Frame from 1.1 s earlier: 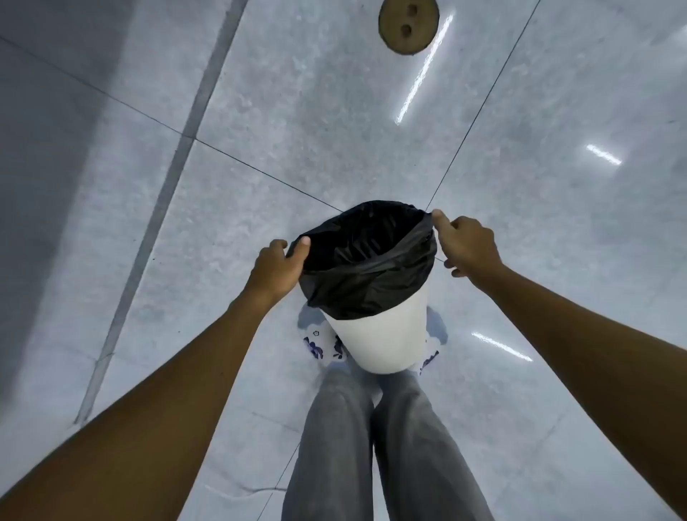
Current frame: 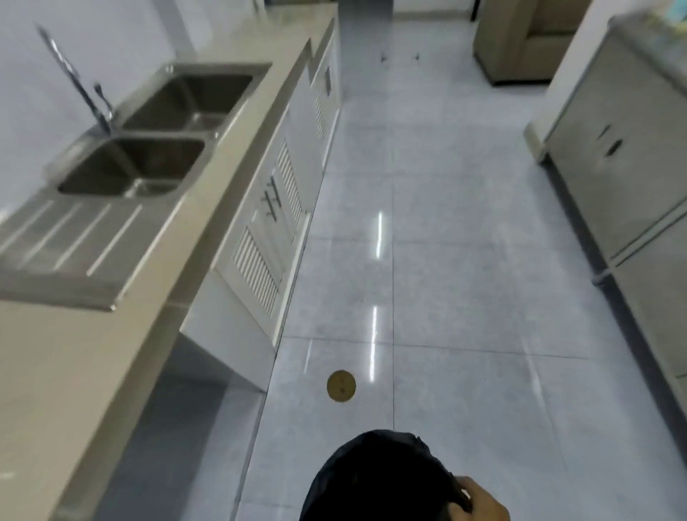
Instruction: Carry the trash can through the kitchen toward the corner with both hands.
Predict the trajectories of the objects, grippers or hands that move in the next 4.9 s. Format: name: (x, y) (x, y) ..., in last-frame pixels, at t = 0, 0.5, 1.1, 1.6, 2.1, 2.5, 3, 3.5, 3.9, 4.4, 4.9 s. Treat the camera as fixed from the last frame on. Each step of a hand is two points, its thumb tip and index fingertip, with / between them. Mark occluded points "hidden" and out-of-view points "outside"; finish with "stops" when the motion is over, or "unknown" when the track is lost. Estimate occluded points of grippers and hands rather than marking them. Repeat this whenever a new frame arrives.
white trash can with black liner: (381, 489) (495, 367) (506, 198) (474, 85) (475, 31) (468, 11) outside outside outside outside outside
left hand: (319, 454)/(309, 468) (418, 340)/(400, 345) (449, 181)/(432, 189) (423, 65)/(419, 76) (435, 21)/(430, 28) outside/(431, 4) outside outside outside outside outside
right hand: (447, 495)/(441, 488) (575, 345)/(569, 339) (569, 168)/(566, 175) (529, 48)/(525, 72) (511, 5)/(511, 26) outside/(504, 1) outside outside outside outside outside

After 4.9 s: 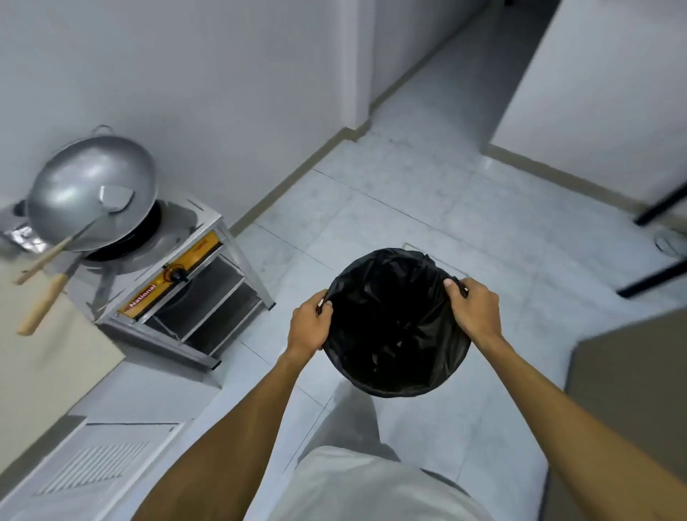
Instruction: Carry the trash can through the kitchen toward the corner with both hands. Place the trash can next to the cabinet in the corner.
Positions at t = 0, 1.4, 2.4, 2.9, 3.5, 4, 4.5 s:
white trash can with black liner: (395, 322) (308, 192) (305, 256) (303, 256) (298, 255) (274, 239) (263, 233)
left hand: (327, 299)/(336, 290) (280, 210)/(279, 215) (287, 273)/(287, 277) (287, 271)/(293, 275) (288, 279)/(292, 275) (265, 262)/(270, 259) (254, 255)/(262, 253)
right hand: (449, 277)/(454, 297) (311, 164)/(320, 170) (307, 233)/(313, 234) (313, 229)/(315, 239) (320, 242)/(312, 251) (297, 230)/(291, 240) (286, 223)/(282, 235)

